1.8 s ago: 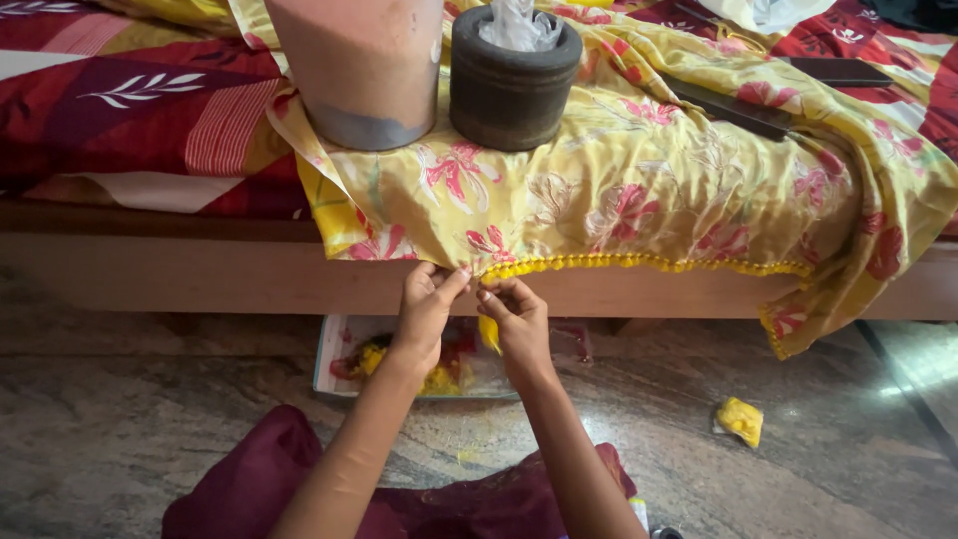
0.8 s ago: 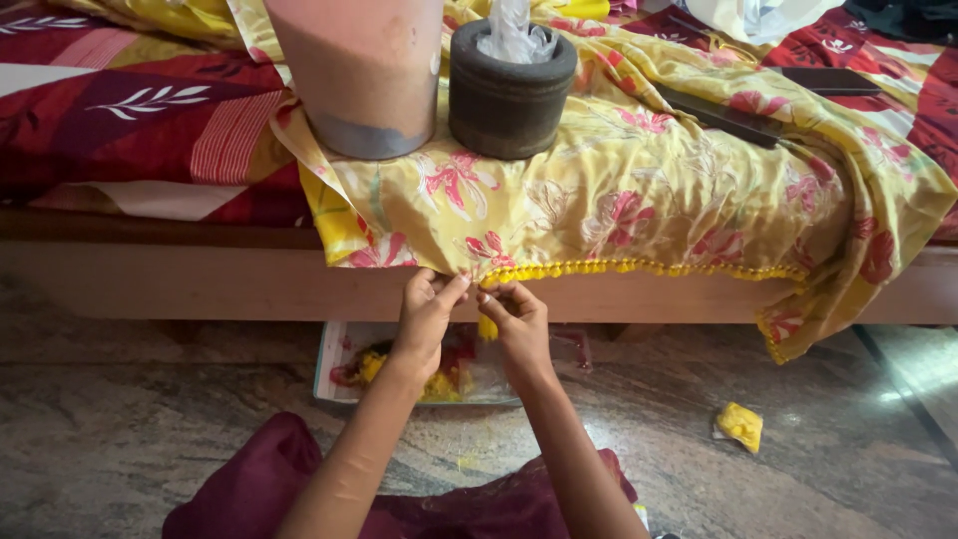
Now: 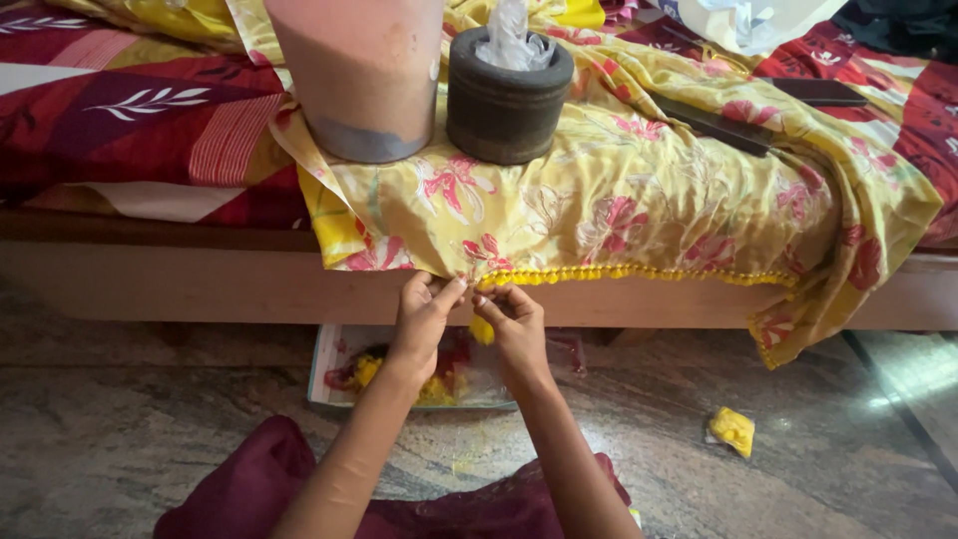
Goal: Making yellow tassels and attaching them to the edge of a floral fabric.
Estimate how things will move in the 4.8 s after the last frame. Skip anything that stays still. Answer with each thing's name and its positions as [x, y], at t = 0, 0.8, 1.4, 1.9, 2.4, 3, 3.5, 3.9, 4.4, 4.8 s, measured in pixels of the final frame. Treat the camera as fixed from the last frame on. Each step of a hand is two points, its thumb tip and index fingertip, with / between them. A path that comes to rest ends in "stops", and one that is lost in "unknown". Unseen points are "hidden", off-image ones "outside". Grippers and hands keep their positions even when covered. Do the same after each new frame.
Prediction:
yellow tassel thread bundle: [482, 328] [483, 334] [486, 334] [481, 332] [468, 339] [482, 329] [494, 319] [500, 304] [510, 257] [511, 249]
yellow floral fabric: [620, 199] [618, 198] [616, 199] [618, 199] [614, 196] [619, 197] [628, 199] [632, 195] [646, 193] [643, 191]
left hand: [462, 279]/[461, 272] [461, 278]/[458, 270] [462, 279]/[458, 270] [462, 279]/[461, 269] [463, 280]/[460, 271] [488, 292]/[482, 261] [496, 277]/[505, 265] [482, 279]/[506, 267] [486, 279]/[505, 270] [493, 281]/[504, 272]
right hand: [477, 298]/[479, 295] [478, 300]/[478, 295] [476, 300]/[478, 295] [476, 299]/[477, 296] [493, 299]/[508, 282] [510, 283]/[503, 279] [513, 249]/[511, 244] [527, 220]/[522, 215] [549, 171]/[549, 171] [548, 170]/[546, 168]

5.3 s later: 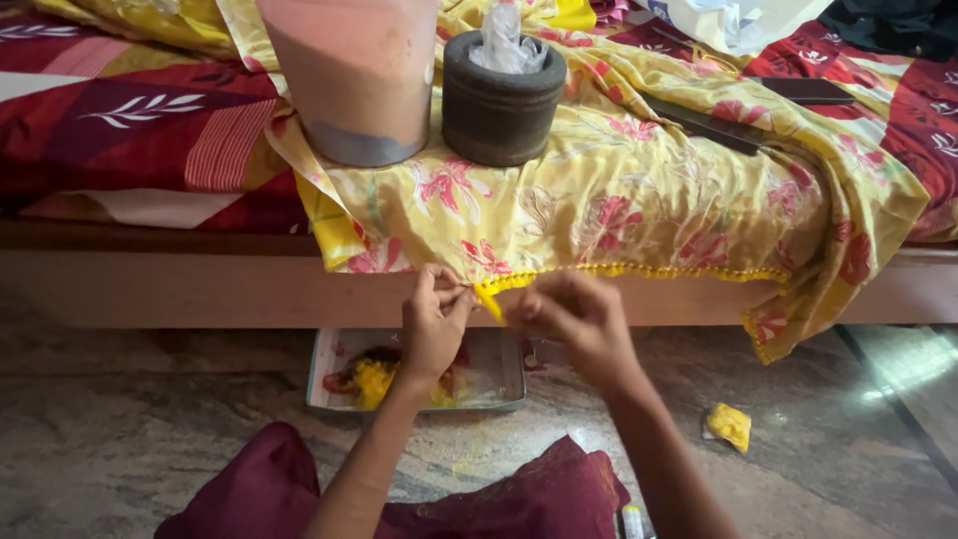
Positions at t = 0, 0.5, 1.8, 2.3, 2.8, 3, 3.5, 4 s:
yellow tassel thread bundle: [488, 302] [477, 295] [476, 322] [477, 315] [475, 307] [463, 309] [471, 305] [479, 302]
purple tail comb: hidden hidden hidden hidden hidden [542, 379] [551, 317] [578, 338]
left hand: [470, 289]/[457, 282] [472, 290]/[453, 295] [470, 286]/[480, 297] [477, 288]/[487, 292] [474, 278]/[484, 287] stops
right hand: [533, 297]/[528, 297] [480, 359]/[474, 355] [480, 299]/[473, 301] [502, 407]/[496, 401] unknown

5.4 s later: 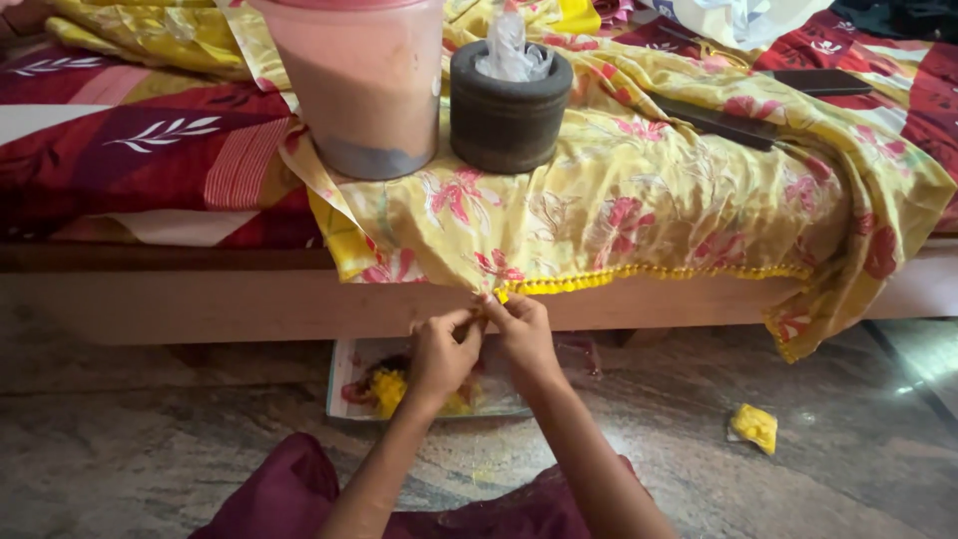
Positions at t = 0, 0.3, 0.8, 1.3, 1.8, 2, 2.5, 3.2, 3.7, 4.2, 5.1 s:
yellow tassel thread bundle: [491, 304] [490, 316] [497, 319] [504, 321] [494, 305] [494, 303] [496, 300] [480, 312] [481, 309] [481, 300] [474, 304]
purple tail comb: hidden hidden hidden hidden hidden hidden hidden hidden hidden outside [584, 317]
left hand: [486, 318]/[481, 313] [483, 300]/[490, 313] [494, 321]/[491, 307] [484, 291]/[494, 305] [495, 310]/[498, 306] [495, 312]/[497, 307] [484, 301]/[481, 296] [481, 290]/[491, 296] [481, 288]/[489, 295] [480, 276]/[488, 286] [479, 277]/[482, 285]
right hand: [487, 298]/[476, 303] [493, 316]/[477, 324] [494, 302]/[485, 298] [502, 310]/[491, 318] [534, 283]/[525, 282] [538, 283]/[531, 283] [493, 303]/[482, 304] [499, 525]/[499, 523] [495, 538]/[495, 525] outside [555, 301]/[529, 291]

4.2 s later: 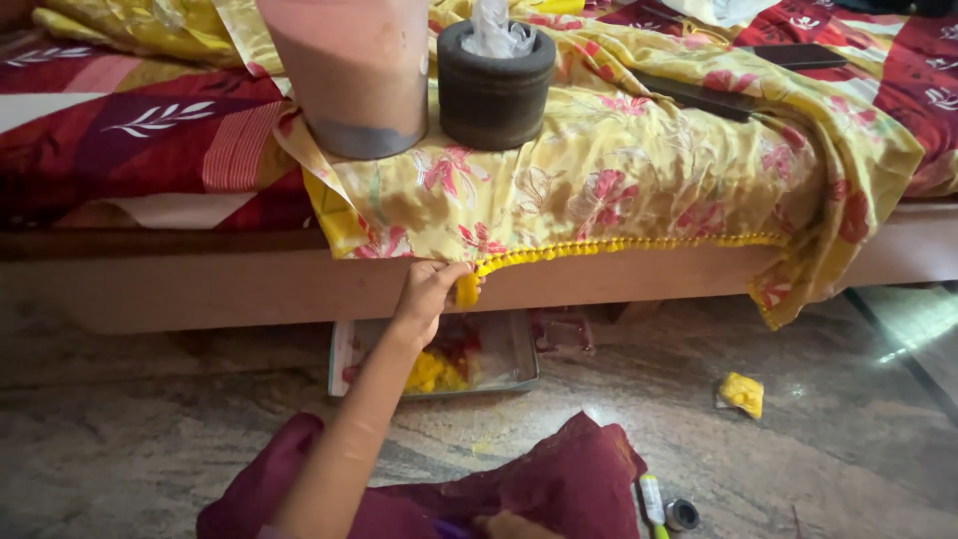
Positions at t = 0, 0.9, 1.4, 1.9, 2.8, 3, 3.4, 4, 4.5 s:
yellow tassel thread bundle: [467, 290] [460, 294] [466, 304] [469, 314] [481, 320] [476, 325] [486, 312] hidden hidden
purple tail comb: [452, 530] [566, 303] [555, 326] hidden hidden hidden hidden hidden hidden
yellow floral fabric: [608, 175] [603, 179] [604, 181] [610, 181] [611, 192] [610, 190] [620, 192] [632, 188] [624, 192]
left hand: [465, 267]/[473, 276] [463, 268]/[467, 276] [463, 275]/[475, 285] [471, 298]/[479, 301] [480, 291]/[491, 298] [481, 291]/[488, 297] stops
right hand: outside [537, 287]/[512, 280] [537, 319]/[513, 309] [553, 496]/[528, 494] [485, 306]/[474, 301] [482, 307]/[474, 311] [526, 288]/[521, 270] [460, 191]/[461, 194] [446, 192]/[447, 193]

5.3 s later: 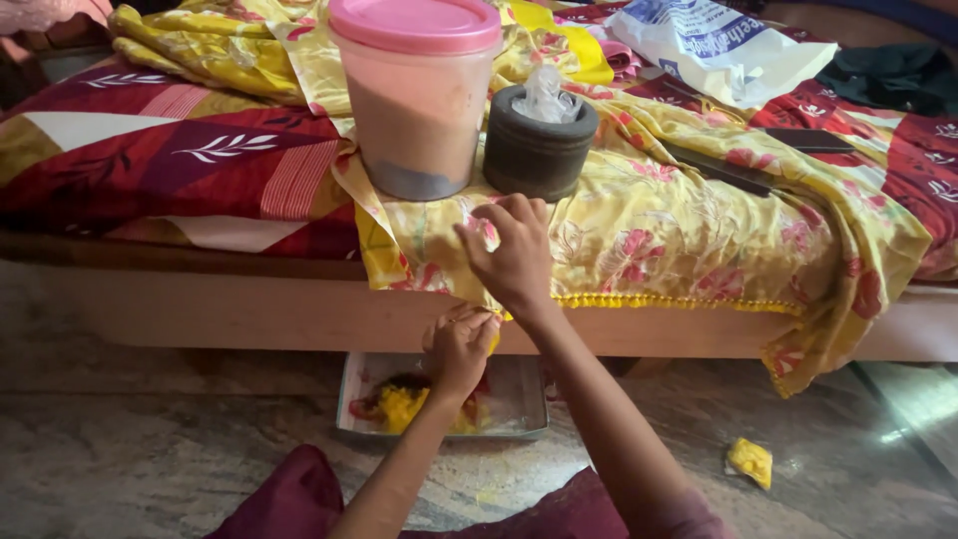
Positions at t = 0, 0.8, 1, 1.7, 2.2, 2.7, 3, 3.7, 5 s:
yellow tassel thread bundle: [494, 338] [492, 331] [491, 328] [484, 326] [483, 326] [482, 323] [487, 326] [494, 310] hidden
yellow floral fabric: [636, 235] [636, 237] [636, 228] [627, 218] [624, 219] [619, 218] [625, 221] [630, 222] [640, 226]
thin shiny thread: hidden hidden hidden hidden hidden [717, 524] [727, 463] hidden hidden
left hand: [497, 319]/[499, 321] [489, 322]/[485, 318] [493, 317]/[489, 312] [487, 309]/[484, 304] [488, 309]/[481, 305] [486, 307]/[479, 303] [490, 307]/[484, 302] [496, 309]/[493, 306] [499, 321]/[495, 316]
right hand: [467, 222]/[475, 219] [498, 354]/[500, 354] unknown

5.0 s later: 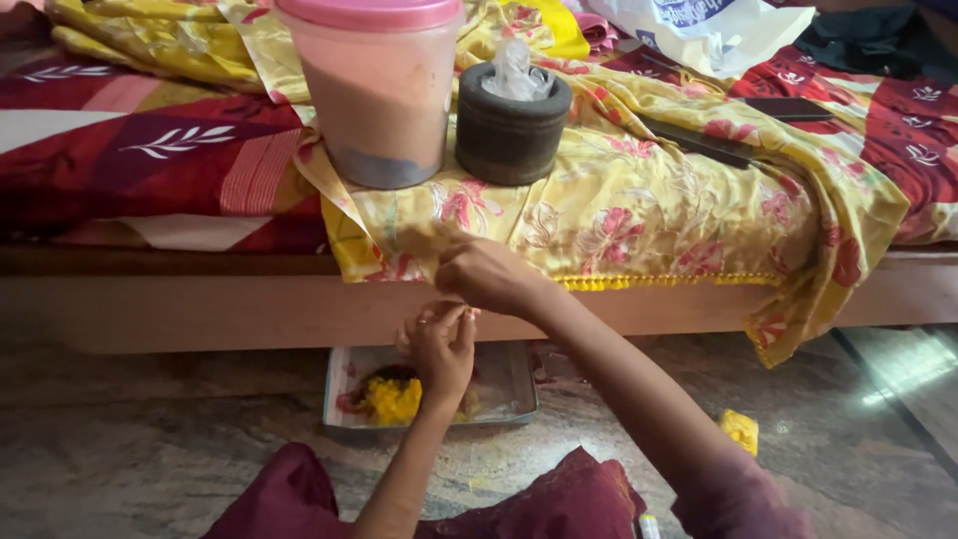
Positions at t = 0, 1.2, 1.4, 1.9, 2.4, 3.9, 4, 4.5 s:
yellow tassel thread bundle: hidden [458, 313] [447, 336] [466, 336] [449, 334] [474, 315] [475, 327] [478, 332]
thin shiny thread: hidden hidden hidden hidden hidden [479, 353] [453, 331] [457, 329]
right hand: [446, 276]/[450, 280] [465, 299]/[452, 293] [440, 293]/[447, 295] [474, 323]/[468, 309] [475, 303]/[461, 299] [493, 310]/[487, 305] [504, 308]/[494, 301] [493, 301]/[488, 304]

